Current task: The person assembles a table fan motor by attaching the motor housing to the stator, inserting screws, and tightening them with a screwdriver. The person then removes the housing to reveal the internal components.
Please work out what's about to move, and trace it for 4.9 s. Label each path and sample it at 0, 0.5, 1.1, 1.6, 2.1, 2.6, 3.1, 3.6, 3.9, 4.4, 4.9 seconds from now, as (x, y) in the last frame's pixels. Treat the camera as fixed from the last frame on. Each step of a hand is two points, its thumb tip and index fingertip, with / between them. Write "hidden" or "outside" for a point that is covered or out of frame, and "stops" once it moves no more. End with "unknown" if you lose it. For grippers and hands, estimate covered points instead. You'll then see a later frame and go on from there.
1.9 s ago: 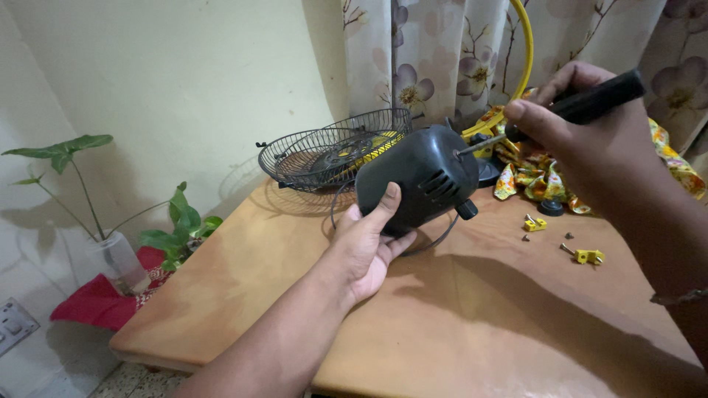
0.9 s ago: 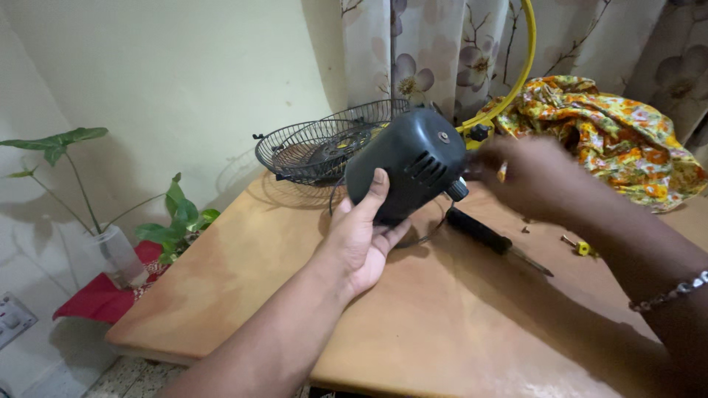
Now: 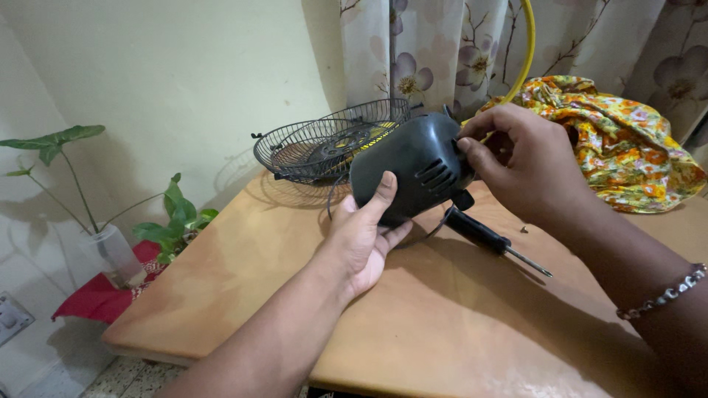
black fan motor with housing: (413, 169) (415, 168) (416, 169) (416, 170) (416, 170) (417, 170) (414, 168) (405, 159) (409, 156) (411, 149) (412, 149)
long metal screw: (458, 142) hidden hidden (458, 142) (461, 141) (464, 139) (468, 138) (461, 121) (464, 116) (468, 120) (465, 112)
left hand: (385, 175)/(392, 179) (385, 176)/(391, 178) (385, 175)/(390, 179) (385, 176)/(391, 180) (385, 176)/(390, 180) (385, 175)/(390, 180) (381, 174)/(390, 178) (381, 180)/(385, 167) (379, 182)/(381, 169) (378, 180)/(388, 171) (384, 181)/(388, 157)
right hand: (465, 147)/(470, 137) (470, 149)/(458, 133) (466, 144)/(470, 139) (463, 146)/(467, 131) (468, 146)/(462, 132) (470, 149)/(466, 135) (482, 134)/(476, 120) (478, 126)/(472, 117) (483, 122)/(479, 114) (480, 126)/(480, 116) (480, 118)/(480, 110)

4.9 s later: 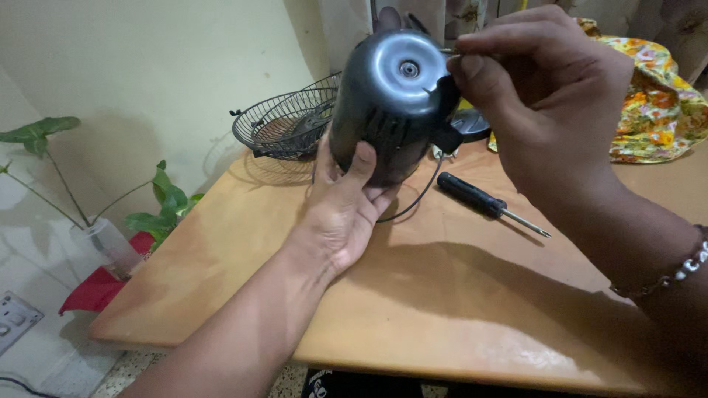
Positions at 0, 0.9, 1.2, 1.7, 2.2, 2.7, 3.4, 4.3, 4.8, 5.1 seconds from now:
black fan motor with housing: (395, 107) (401, 111) (404, 124) (399, 124) (400, 123) (434, 128) (429, 126) (432, 129) (432, 122) (431, 121)
long metal screw: (449, 51) (466, 42) (445, 54) (486, 41) (480, 37) hidden hidden hidden hidden hidden
left hand: (362, 146)/(371, 120) (350, 141)/(385, 128) (346, 138)/(389, 130) (343, 140)/(383, 135) (344, 141)/(379, 132) (381, 150)/(407, 128) (363, 144)/(394, 130) (369, 150)/(405, 146) (366, 150)/(390, 143) (366, 150)/(381, 139)
right hand: (467, 57)/(468, 47) (491, 44)/(487, 38) (475, 56)/(464, 44) (505, 54)/(499, 47) (496, 55)/(487, 44) (481, 84)/(463, 94) (490, 70)/(477, 79) (496, 64)/(480, 74) (499, 59)/(482, 67) (499, 60)/(480, 68)

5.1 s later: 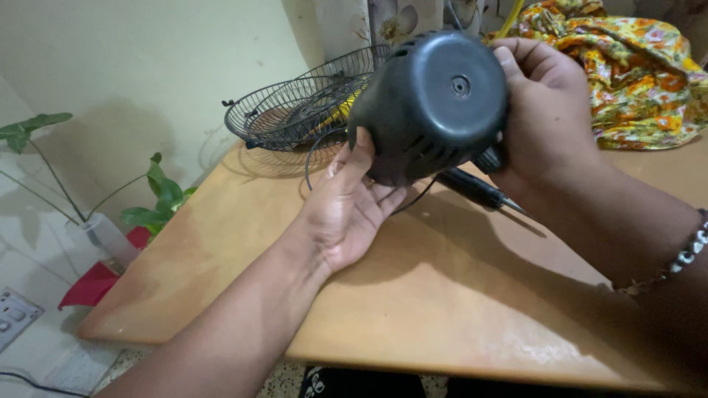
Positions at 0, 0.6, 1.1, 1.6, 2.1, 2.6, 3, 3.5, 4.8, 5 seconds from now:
black fan motor with housing: (428, 108) (426, 115) (428, 119) (426, 117) (431, 118) (431, 111) (425, 103) (414, 96) (422, 110) (420, 109)
long metal screw: hidden hidden hidden hidden hidden hidden hidden (476, 18) (465, 84) (465, 76)
left hand: (360, 139)/(377, 128) (359, 138)/(370, 123) (357, 137)/(375, 126) (377, 150)/(380, 130) (381, 152)/(392, 142) (374, 149)/(380, 143) (368, 143)/(372, 141) (354, 136)/(357, 140) (360, 137)/(377, 125) (361, 138)/(376, 125)
right hand: (498, 43)/(478, 52) (494, 53)/(476, 63) (494, 54)/(475, 66) (496, 52)/(476, 63) (501, 50)/(484, 57) (505, 41)/(491, 48) (501, 28)/(489, 31) (517, 13)/(507, 20) (494, 65)/(480, 70) (481, 63)/(471, 65)

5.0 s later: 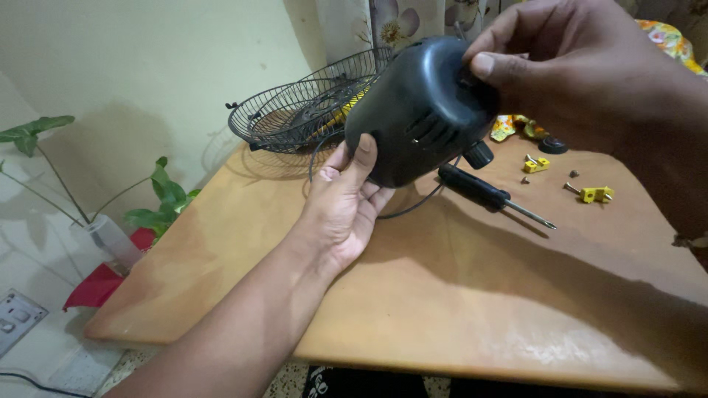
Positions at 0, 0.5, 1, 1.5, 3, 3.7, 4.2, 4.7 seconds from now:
black fan motor with housing: (421, 111) (412, 111) (407, 107) (406, 108) (394, 100) stops
black-handled screwdriver: (493, 197) (493, 197) (493, 197) (493, 197) outside hidden hidden hidden
long metal screw: (466, 78) (453, 68) (445, 57) (453, 57) (425, 40) hidden hidden hidden
left hand: (363, 140)/(378, 127) (360, 138)/(373, 129) (353, 138)/(367, 129) (353, 137)/(367, 128) (338, 135)/(357, 126) (340, 136)/(353, 133) stops
right hand: (482, 65)/(472, 68) (464, 55)/(461, 63) (462, 42)/(449, 50) (450, 64)/(447, 48) outside unknown

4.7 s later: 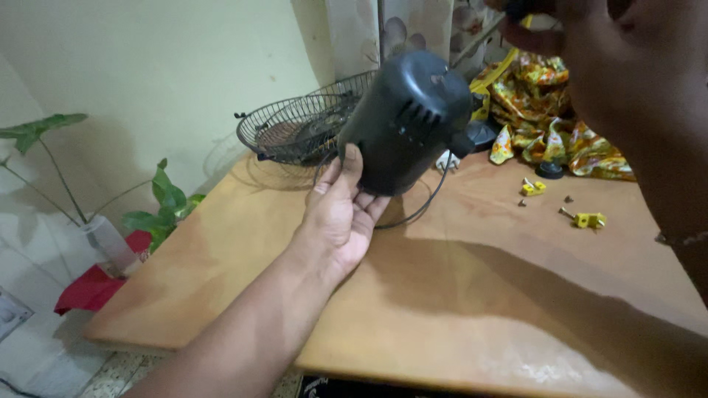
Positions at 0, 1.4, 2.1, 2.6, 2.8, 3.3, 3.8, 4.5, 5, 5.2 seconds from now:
black fan motor with housing: (405, 122) (442, 166) stops
black-handled screwdriver: hidden (608, 178) (602, 189) (595, 191) (600, 182) (603, 188) (601, 187) (592, 189) (596, 182) (597, 183)
left hand: (351, 149)/(360, 146) (400, 161)/(399, 141) stops

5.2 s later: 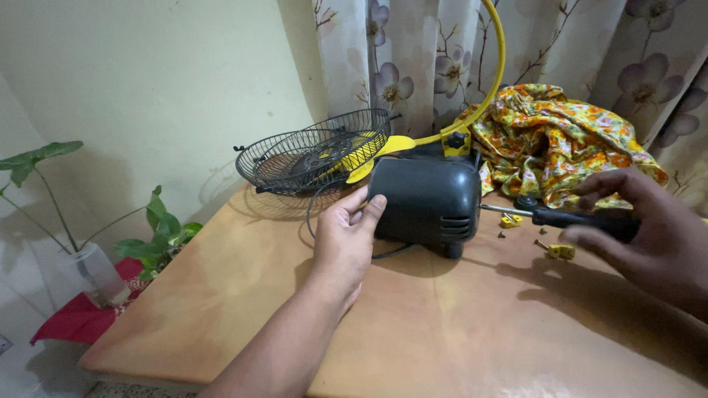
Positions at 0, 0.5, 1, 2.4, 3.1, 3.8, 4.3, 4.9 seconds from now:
left hand: (383, 197)/(387, 179) (383, 195)/(385, 180) (382, 197)/(386, 180) (383, 196)/(387, 181) (383, 195)/(388, 180) (378, 195)/(385, 181) (371, 196)/(378, 192) (370, 198)/(386, 203)
right hand: (579, 228)/(588, 198) (580, 223)/(575, 204) (585, 219)/(581, 228) (569, 219)/(567, 217) (561, 235)/(559, 206) (547, 245)/(544, 223) (552, 246)/(550, 216) (552, 246)/(552, 215)

